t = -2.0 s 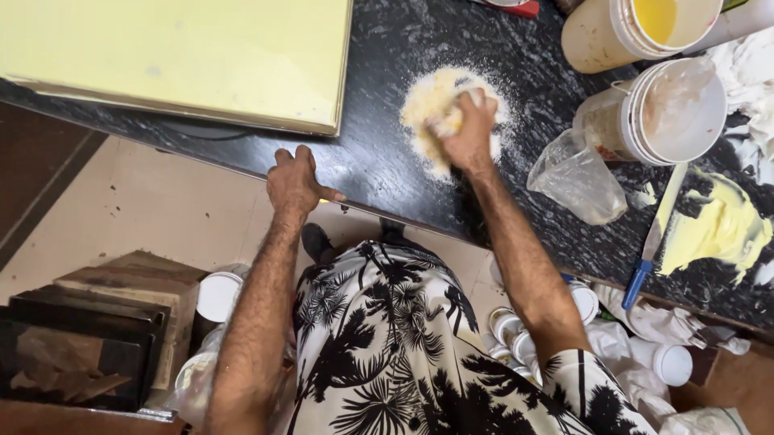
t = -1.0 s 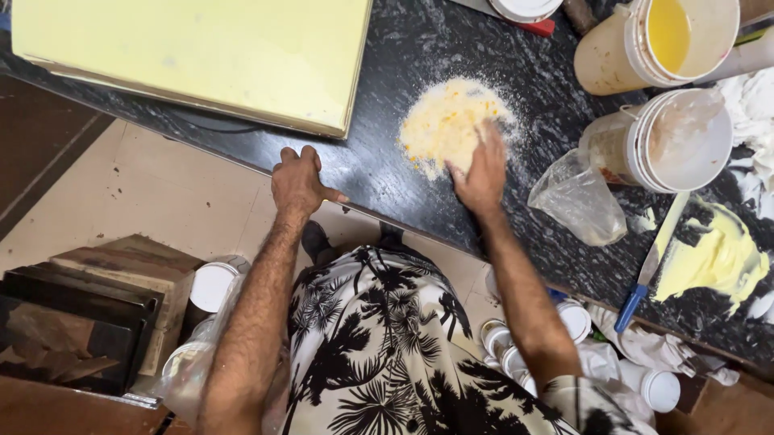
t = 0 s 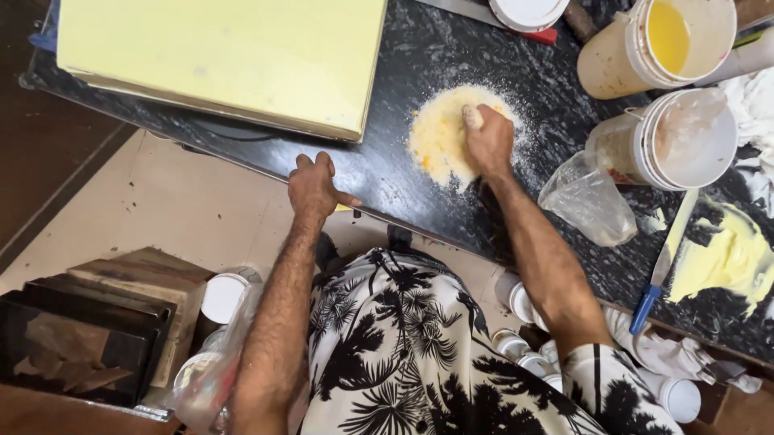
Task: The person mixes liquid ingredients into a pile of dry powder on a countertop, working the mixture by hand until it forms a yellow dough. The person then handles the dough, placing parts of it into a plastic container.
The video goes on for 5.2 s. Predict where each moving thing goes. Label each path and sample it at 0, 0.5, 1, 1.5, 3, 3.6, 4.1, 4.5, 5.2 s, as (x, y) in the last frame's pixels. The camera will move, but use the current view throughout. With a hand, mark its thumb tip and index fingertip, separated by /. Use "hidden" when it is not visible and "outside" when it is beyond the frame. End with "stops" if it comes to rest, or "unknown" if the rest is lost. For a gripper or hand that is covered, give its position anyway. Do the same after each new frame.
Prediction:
pile of yellow powder mixture: (460, 133) (461, 132) (463, 131) (465, 128) (460, 131) (462, 127) (464, 136) (467, 131) (442, 128)
left hand: (358, 202)/(328, 172) (358, 203)/(326, 173) (360, 206)/(330, 176) (359, 203)/(328, 174) (359, 209)/(327, 179) (360, 209)/(329, 180) (362, 211)/(330, 178) (365, 209)/(334, 180) (451, 170)/(407, 113)
right hand: (465, 115)/(463, 119) (486, 133)/(493, 119) (469, 123)/(474, 119) (443, 144)/(438, 119) (467, 119)/(472, 120) (451, 141)/(445, 128) (488, 125)/(482, 116) (458, 139)/(465, 125) (427, 149)/(450, 104)

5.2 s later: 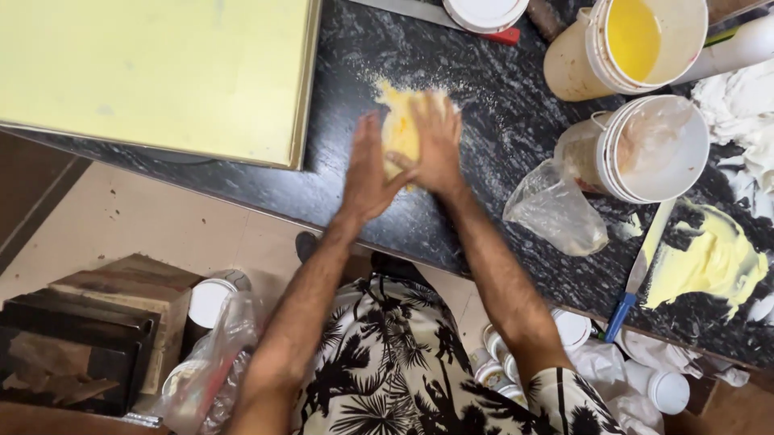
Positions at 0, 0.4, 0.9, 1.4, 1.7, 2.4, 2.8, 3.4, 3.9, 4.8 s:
pile of yellow powder mixture: (409, 130) (406, 135) (406, 130) (411, 137) (413, 131) (414, 130) (415, 138) (418, 131) (381, 136) (390, 124)
left hand: (418, 174)/(370, 117) (368, 181)/(332, 124) (359, 174)/(328, 126) (361, 176)/(335, 133) (361, 174)/(335, 133) (355, 171)/(329, 129) (352, 172)/(324, 133) (424, 161)/(390, 96) (351, 174)/(313, 120) (349, 160)/(313, 112)
right hand: (396, 152)/(416, 105) (416, 129)/(411, 113) (379, 128)/(378, 109) (420, 99)/(419, 120) (423, 145)/(408, 125) (404, 148)/(387, 130) (403, 114)/(416, 117) (413, 141)/(459, 105) (401, 136)/(393, 121) (363, 142)/(382, 88)

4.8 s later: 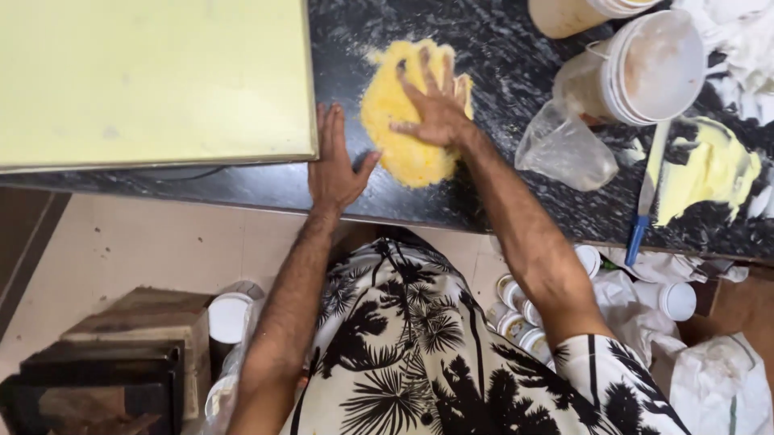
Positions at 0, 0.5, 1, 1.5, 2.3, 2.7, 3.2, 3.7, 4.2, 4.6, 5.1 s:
pile of yellow powder mixture: (414, 114) (427, 98) (432, 117) (431, 117) (429, 115) (432, 123) (431, 123) (434, 125) (432, 121) (427, 125) (419, 121)
left hand: (380, 155)/(337, 112) (442, 162)/(403, 102) (404, 181)/(360, 128) (397, 172)/(354, 125) (395, 168)/(353, 123) stops
right hand: (390, 135)/(401, 77) (427, 132)/(436, 101) (410, 155)/(412, 120) (410, 133)/(425, 113) (430, 114)/(452, 95) (426, 106)/(431, 109) (432, 114)/(432, 108) (430, 127)/(419, 115) (401, 136)/(397, 116) (395, 110)/(415, 102) (434, 125)/(466, 83)

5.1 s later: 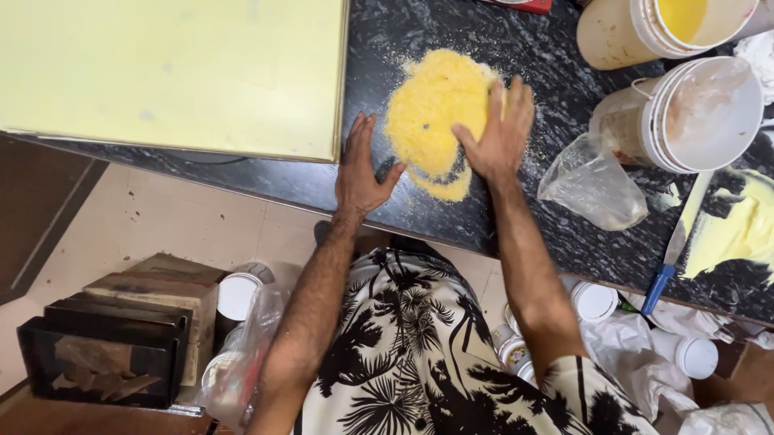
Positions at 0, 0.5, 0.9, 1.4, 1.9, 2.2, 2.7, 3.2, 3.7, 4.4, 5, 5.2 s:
pile of yellow powder mixture: (440, 118) (432, 124) (433, 122) (435, 121) (435, 122) (437, 124) (436, 123) (426, 120) (431, 122) (429, 120) (451, 130) (460, 120)
left hand: (405, 163)/(370, 117) (403, 163)/(368, 118) (404, 164)/(369, 118) (404, 163)/(368, 118) (402, 163)/(366, 118) (403, 165)/(367, 119) (402, 164)/(367, 119) (397, 163)/(361, 121) (399, 145)/(360, 100) (394, 149)/(379, 121) (407, 170)/(396, 154) (396, 184)/(383, 156)
right hand: (455, 123)/(492, 83) (452, 88)/(470, 89) (460, 108)/(443, 98) (424, 116)/(432, 84) (444, 99)/(461, 86) (454, 108)/(458, 112) (442, 106)/(451, 116) (448, 114)/(476, 70) (419, 87)/(421, 34) (437, 146)/(437, 116) (431, 118)/(454, 97) (406, 130)/(421, 90)

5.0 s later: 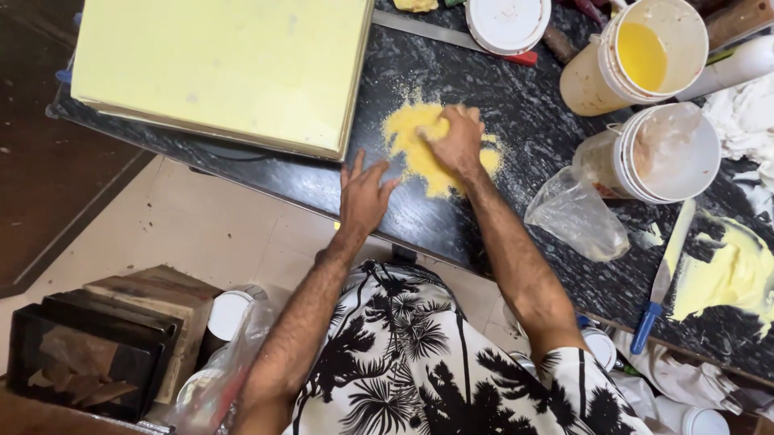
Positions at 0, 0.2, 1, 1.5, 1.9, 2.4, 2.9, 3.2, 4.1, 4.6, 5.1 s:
pile of yellow powder mixture: (435, 147) (443, 138) (428, 149) (419, 138) (410, 130) (401, 129) (416, 133) (419, 135) (414, 136) (396, 117) (411, 127)
left hand: (395, 181)/(386, 167) (385, 193)/(373, 168) (319, 201)/(314, 176) (319, 194)/(316, 171) (314, 190)/(312, 163) (313, 194)/(309, 169) (310, 190)/(307, 165) (312, 191)/(309, 169) (308, 190)/(306, 167) (307, 193)/(300, 169) (303, 198)/(303, 170)
right hand: (418, 136)/(438, 120) (395, 145)/(408, 111) (449, 176)/(484, 154) (456, 132)/(495, 107) (404, 176)/(420, 127) (407, 122)/(420, 109) (398, 125)/(416, 104) (404, 127)/(418, 102) (428, 155)/(455, 125) (343, 170)/(360, 134) (416, 101)/(419, 110)

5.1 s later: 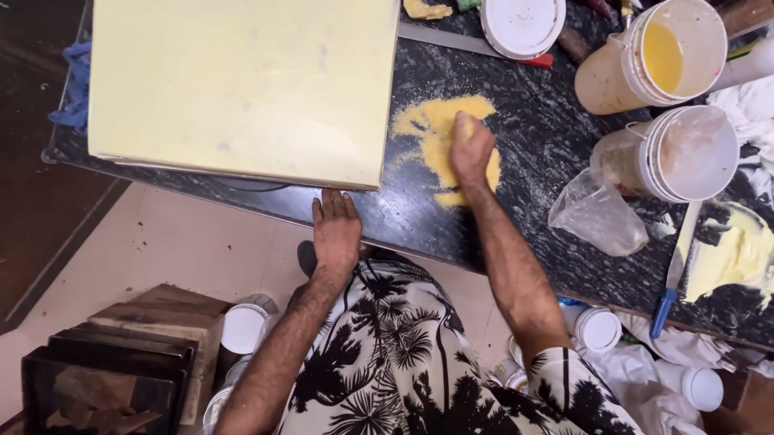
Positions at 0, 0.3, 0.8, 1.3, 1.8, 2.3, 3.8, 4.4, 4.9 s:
pile of yellow powder mixture: (450, 143) (449, 145) (460, 152) (453, 153) (453, 147) (447, 146) (453, 152) (459, 163) (452, 166)
left hand: (345, 222)/(342, 194) (346, 221)/(340, 194) (346, 224)/(341, 194) (354, 235)/(343, 197) (346, 229)/(341, 194) (358, 240)/(340, 192) (353, 230)/(349, 192) (319, 213)/(301, 192) unknown
right hand: (455, 117)/(456, 124) (431, 163)/(439, 138) (436, 144)/(452, 120) (442, 175)/(451, 144) (451, 175)/(494, 149) (468, 204)/(505, 157) (398, 207)/(401, 166) (449, 146)/(460, 150) (448, 160)/(459, 140)

